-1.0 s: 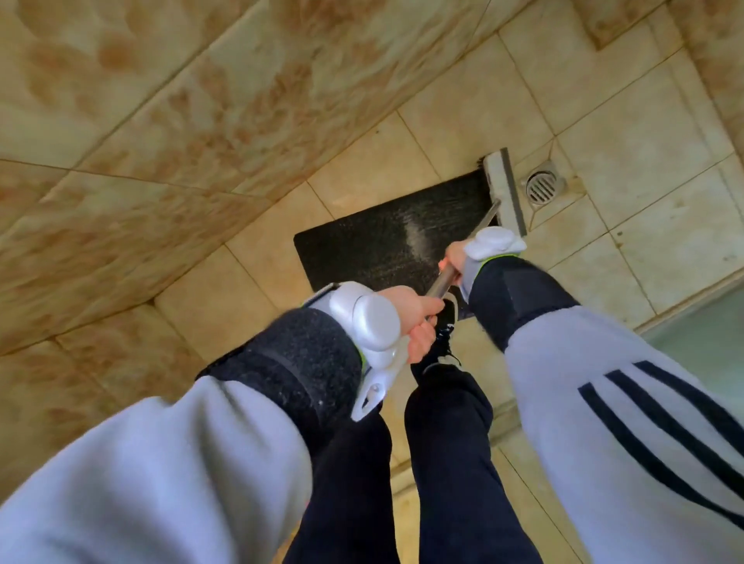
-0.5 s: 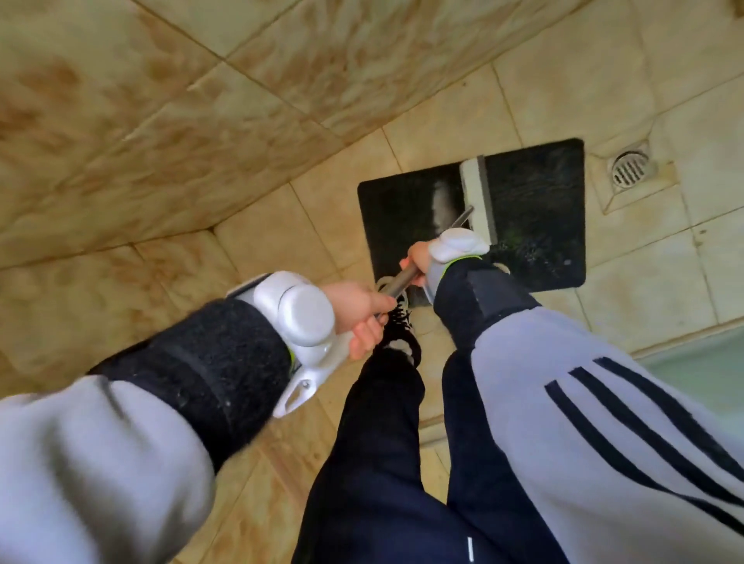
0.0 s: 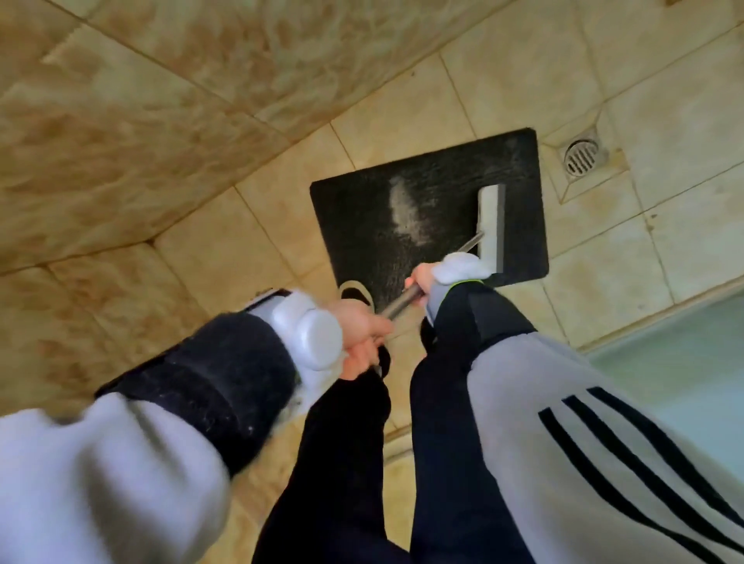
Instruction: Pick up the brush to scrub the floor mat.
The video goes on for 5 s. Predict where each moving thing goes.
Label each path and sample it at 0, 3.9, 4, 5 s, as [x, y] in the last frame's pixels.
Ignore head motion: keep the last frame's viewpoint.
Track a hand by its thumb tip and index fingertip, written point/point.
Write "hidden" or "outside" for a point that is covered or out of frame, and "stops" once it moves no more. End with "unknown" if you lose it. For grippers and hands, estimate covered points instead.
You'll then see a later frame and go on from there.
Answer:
long-handled scrub brush: [407, 298] [262, 302] [259, 304] [302, 318]
left hand: [392, 333]/[373, 340] [236, 334]/[206, 360] [234, 337]/[201, 365] [259, 374]/[226, 399]
right hand: [417, 274]/[416, 273] [283, 268]/[279, 264] [284, 269]/[275, 271] [336, 277]/[329, 282]

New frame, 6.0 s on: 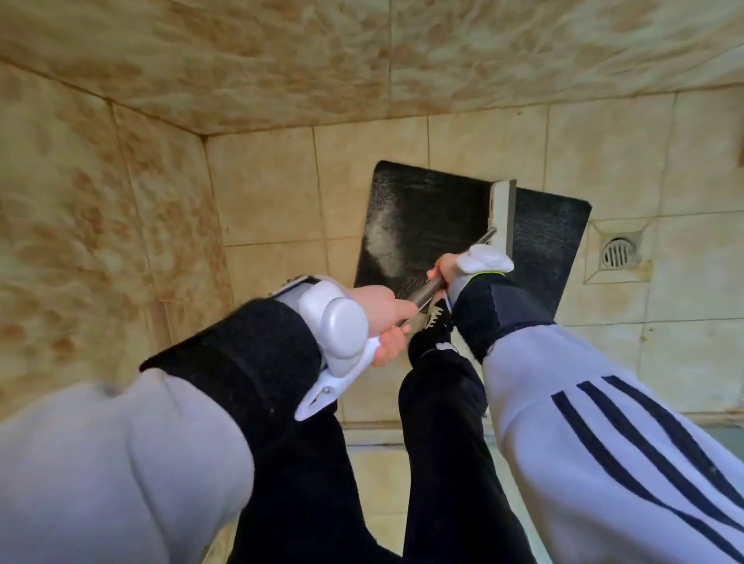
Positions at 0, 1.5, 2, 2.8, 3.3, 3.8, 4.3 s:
long-handled scrub brush: [429, 288] [218, 334] [326, 371] [290, 403] [280, 422] [234, 430] [375, 353]
left hand: [411, 321]/[401, 329] [175, 374]/[149, 398] [282, 425]/[261, 446] [254, 448]/[229, 474] [243, 475]/[231, 506] [188, 485]/[160, 516] [340, 403]/[322, 416]
right hand: [437, 268]/[433, 271] [256, 296]/[246, 302] [355, 339]/[350, 341] [322, 369]/[315, 371] [312, 377]/[305, 383] [270, 387]/[264, 393] [399, 324]/[396, 323]

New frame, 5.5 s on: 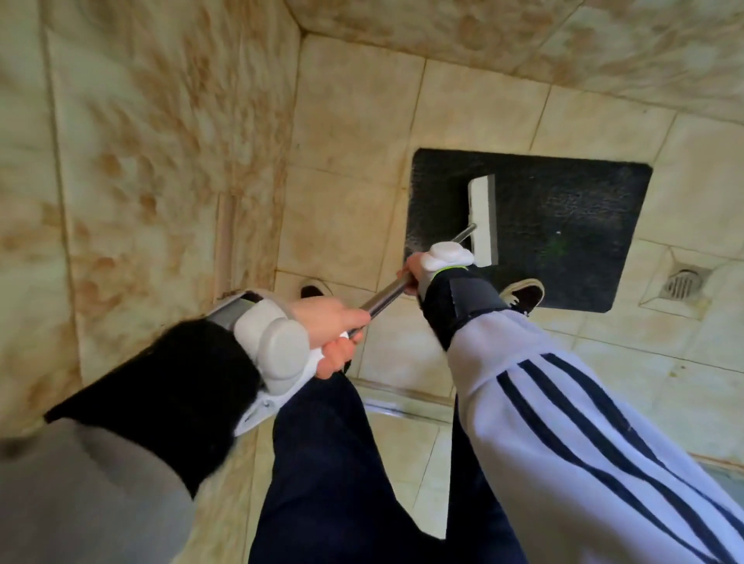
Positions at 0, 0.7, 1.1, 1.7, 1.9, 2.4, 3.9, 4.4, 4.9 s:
long-handled scrub brush: [393, 292] [629, 268] [700, 261] [543, 210] [624, 213] [500, 230] [456, 242] [432, 241] [630, 308]
left hand: [371, 323]/[358, 334] [651, 301]/[674, 312] outside [573, 230]/[581, 229] [652, 231]/[663, 229] [503, 266]/[507, 272] [452, 271]/[444, 271] [423, 282]/[417, 290] [641, 349]/[657, 354]
right hand: [411, 264]/[412, 261] [592, 249]/[601, 251] [649, 245]/[658, 248] [513, 204]/[511, 206] [594, 209]/[593, 209] [486, 207]/[495, 204] [457, 228]/[457, 225] [433, 221]/[434, 219] [590, 292]/[597, 296]

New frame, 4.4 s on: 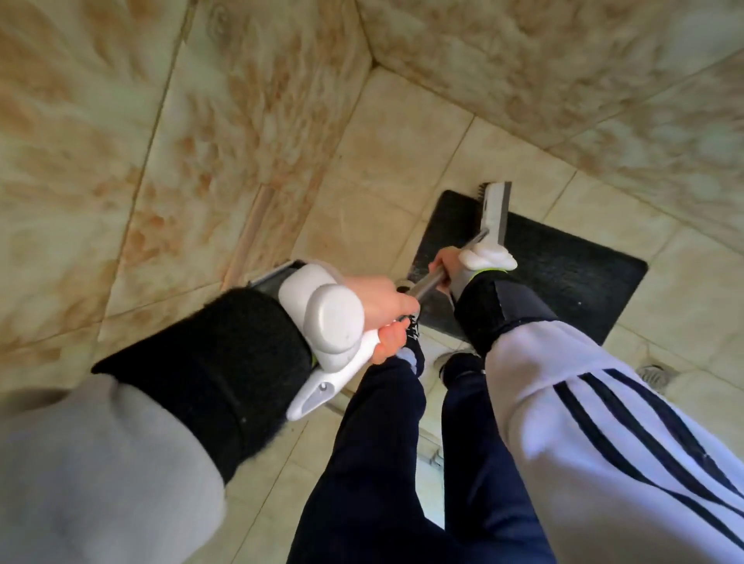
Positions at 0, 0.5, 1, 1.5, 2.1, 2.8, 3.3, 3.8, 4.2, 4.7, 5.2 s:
long-handled scrub brush: [430, 280] [577, 382] [678, 484] [657, 452] [694, 408] [703, 417] [673, 356] [657, 360] [603, 344] [616, 384] [614, 377]
left hand: [411, 312]/[403, 317] [568, 414]/[574, 420] [714, 538]/[739, 563] [670, 491]/[684, 520] [719, 444]/[739, 465] [732, 455]/[743, 481] [720, 381]/[734, 391] [670, 384]/[695, 389] [619, 374]/[648, 383] [625, 401]/[640, 420] [622, 400]/[642, 410]
right hand: [438, 261]/[439, 260] [555, 360]/[559, 365] [628, 431]/[642, 445] [621, 412]/[639, 430] [658, 373]/[683, 383] [689, 380]/[689, 376] [654, 331]/[636, 335] [637, 333]/[639, 327] [569, 321]/[584, 324] [595, 359]/[612, 365] [587, 355]/[601, 361]

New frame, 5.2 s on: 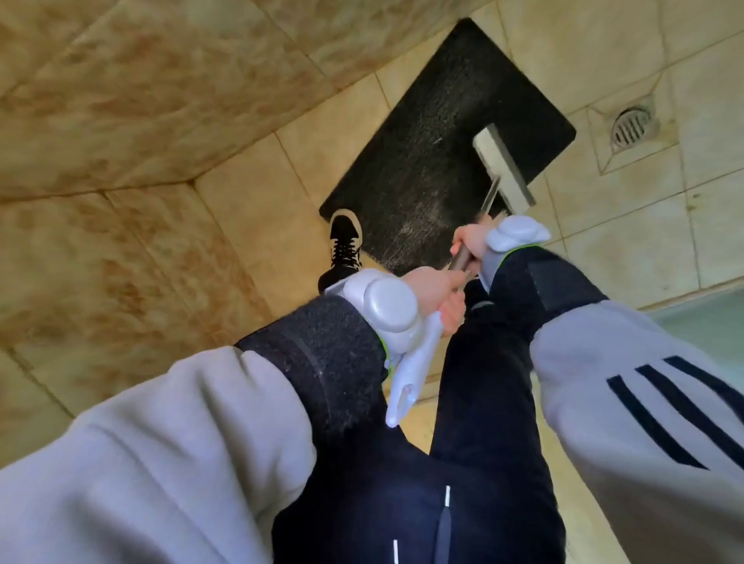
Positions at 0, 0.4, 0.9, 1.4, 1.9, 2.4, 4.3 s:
long-handled scrub brush: [460, 258] [493, 225] [443, 200] [501, 244] [410, 357] [390, 397] [383, 422]
left hand: [461, 282]/[451, 293] [495, 242]/[488, 255] [440, 225]/[418, 238] [514, 266]/[510, 284] [412, 386]/[405, 410] [391, 427]/[385, 458] [380, 466]/[369, 489]
right hand: [460, 242]/[459, 245] [494, 205]/[498, 206] [446, 185]/[446, 183] [488, 226]/[490, 225] [412, 323]/[410, 330] [395, 360]/[390, 364] [392, 378]/[386, 381]

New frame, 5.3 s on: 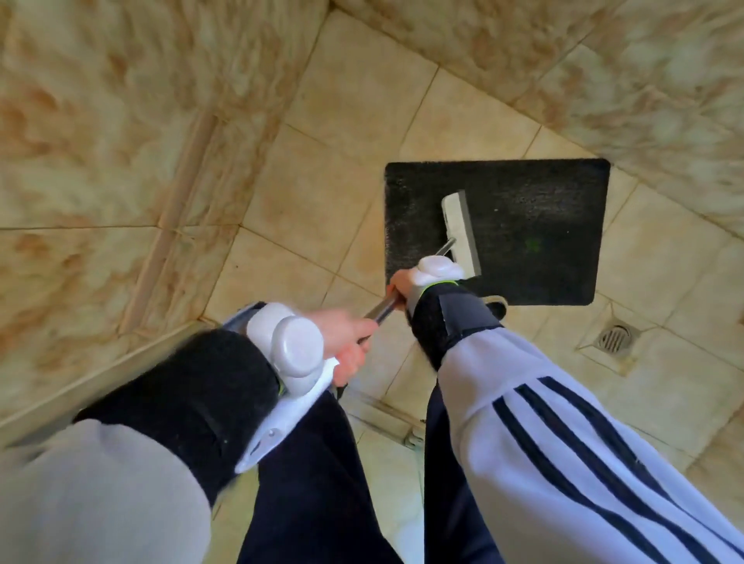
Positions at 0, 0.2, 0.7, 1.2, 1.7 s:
long-handled scrub brush: [385, 307] [297, 312] [496, 269] [277, 289] [389, 309]
left hand: [375, 332]/[363, 340] [285, 343]/[263, 360] [474, 285]/[477, 287] [257, 308]/[232, 324] [361, 327]/[348, 337]
right hand: [394, 281]/[397, 277] [322, 284]/[319, 284] [501, 245]/[506, 249] [311, 264]/[308, 258] [412, 288]/[410, 288]

